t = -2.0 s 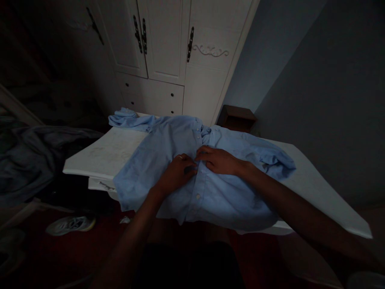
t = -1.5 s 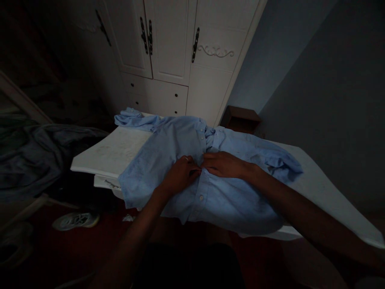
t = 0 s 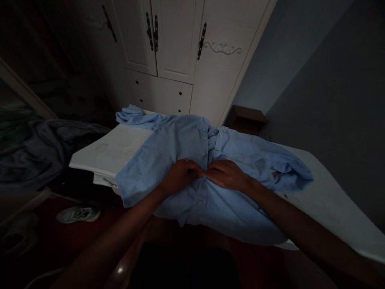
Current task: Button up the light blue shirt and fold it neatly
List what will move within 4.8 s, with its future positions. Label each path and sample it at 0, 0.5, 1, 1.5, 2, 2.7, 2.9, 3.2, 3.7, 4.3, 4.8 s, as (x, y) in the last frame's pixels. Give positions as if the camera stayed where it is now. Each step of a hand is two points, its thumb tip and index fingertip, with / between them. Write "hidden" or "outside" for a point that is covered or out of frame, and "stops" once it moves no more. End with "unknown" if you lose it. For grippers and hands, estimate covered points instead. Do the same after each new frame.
left hand: (202, 174)/(204, 176) (211, 182)/(206, 182) (201, 176)/(205, 171) (201, 175)/(203, 173) (200, 176)/(204, 173) (207, 178)/(207, 176) (206, 178)/(208, 176) (207, 179)/(208, 177) (204, 179)/(206, 179) (205, 176)/(204, 176) (203, 172)/(203, 173)
right hand: (207, 175)/(207, 175) (207, 176)/(208, 176) (206, 175)/(204, 172) (205, 176)/(202, 173) (207, 176)/(202, 173) (211, 175)/(206, 175) (212, 176)/(208, 176) (213, 176)/(208, 176) (210, 176)/(206, 177) (209, 173)/(204, 176) (216, 172)/(213, 173)

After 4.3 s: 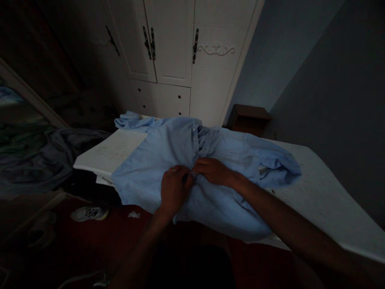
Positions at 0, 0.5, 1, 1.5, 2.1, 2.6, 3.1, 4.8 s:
left hand: (191, 174)/(191, 174) (188, 170)/(189, 171) (188, 172)/(189, 172) (188, 171)/(188, 172) (188, 180)/(185, 173) (187, 191)/(178, 170) (179, 173)/(170, 169) (192, 161)/(198, 157)
right hand: (195, 171)/(191, 174) (196, 169)/(196, 171) (194, 174)/(194, 176) (194, 173)/(196, 176) (193, 174)/(195, 177) (194, 184)/(196, 163) (218, 207)/(221, 176) unknown

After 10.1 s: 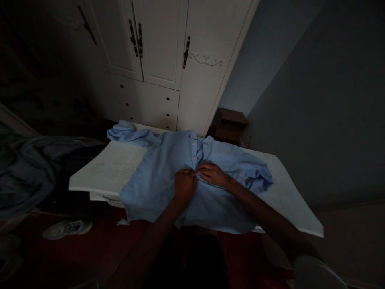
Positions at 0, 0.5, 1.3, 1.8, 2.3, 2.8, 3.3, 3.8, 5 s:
left hand: (195, 176)/(197, 175) (195, 175)/(197, 175) (192, 171)/(195, 170) (193, 169)/(195, 170) (194, 173)/(194, 170) (174, 180)/(166, 167) (172, 177)/(163, 168) (215, 178)/(214, 166) (209, 176)/(206, 166)
right hand: (199, 175)/(196, 175) (199, 171)/(195, 174) (197, 173)/(196, 174) (198, 174)/(197, 174) (198, 174)/(197, 174) (222, 194)/(228, 177) (249, 210)/(250, 200) (249, 226)/(251, 233) (270, 195)/(279, 186)

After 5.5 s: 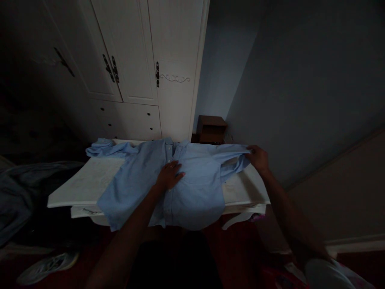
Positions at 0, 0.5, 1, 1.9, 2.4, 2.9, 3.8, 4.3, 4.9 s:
light blue button-up shirt: (168, 181) (167, 181) (167, 181) (168, 182) (171, 182) (173, 183) (172, 183) (177, 184) (178, 182)
left hand: (184, 174)/(182, 165) (184, 173)/(181, 165) (184, 173)/(181, 165) (181, 170)/(180, 164) (169, 172)/(168, 163) (169, 187)/(163, 172) (168, 163)/(170, 166) (169, 162)/(172, 165) (172, 160)/(174, 161)
right hand: (244, 154)/(244, 149) (241, 164)/(243, 157) (249, 150)/(250, 149) (231, 162)/(223, 155) (182, 159)/(171, 154) (188, 157)/(184, 157) (172, 161)/(171, 162) stops

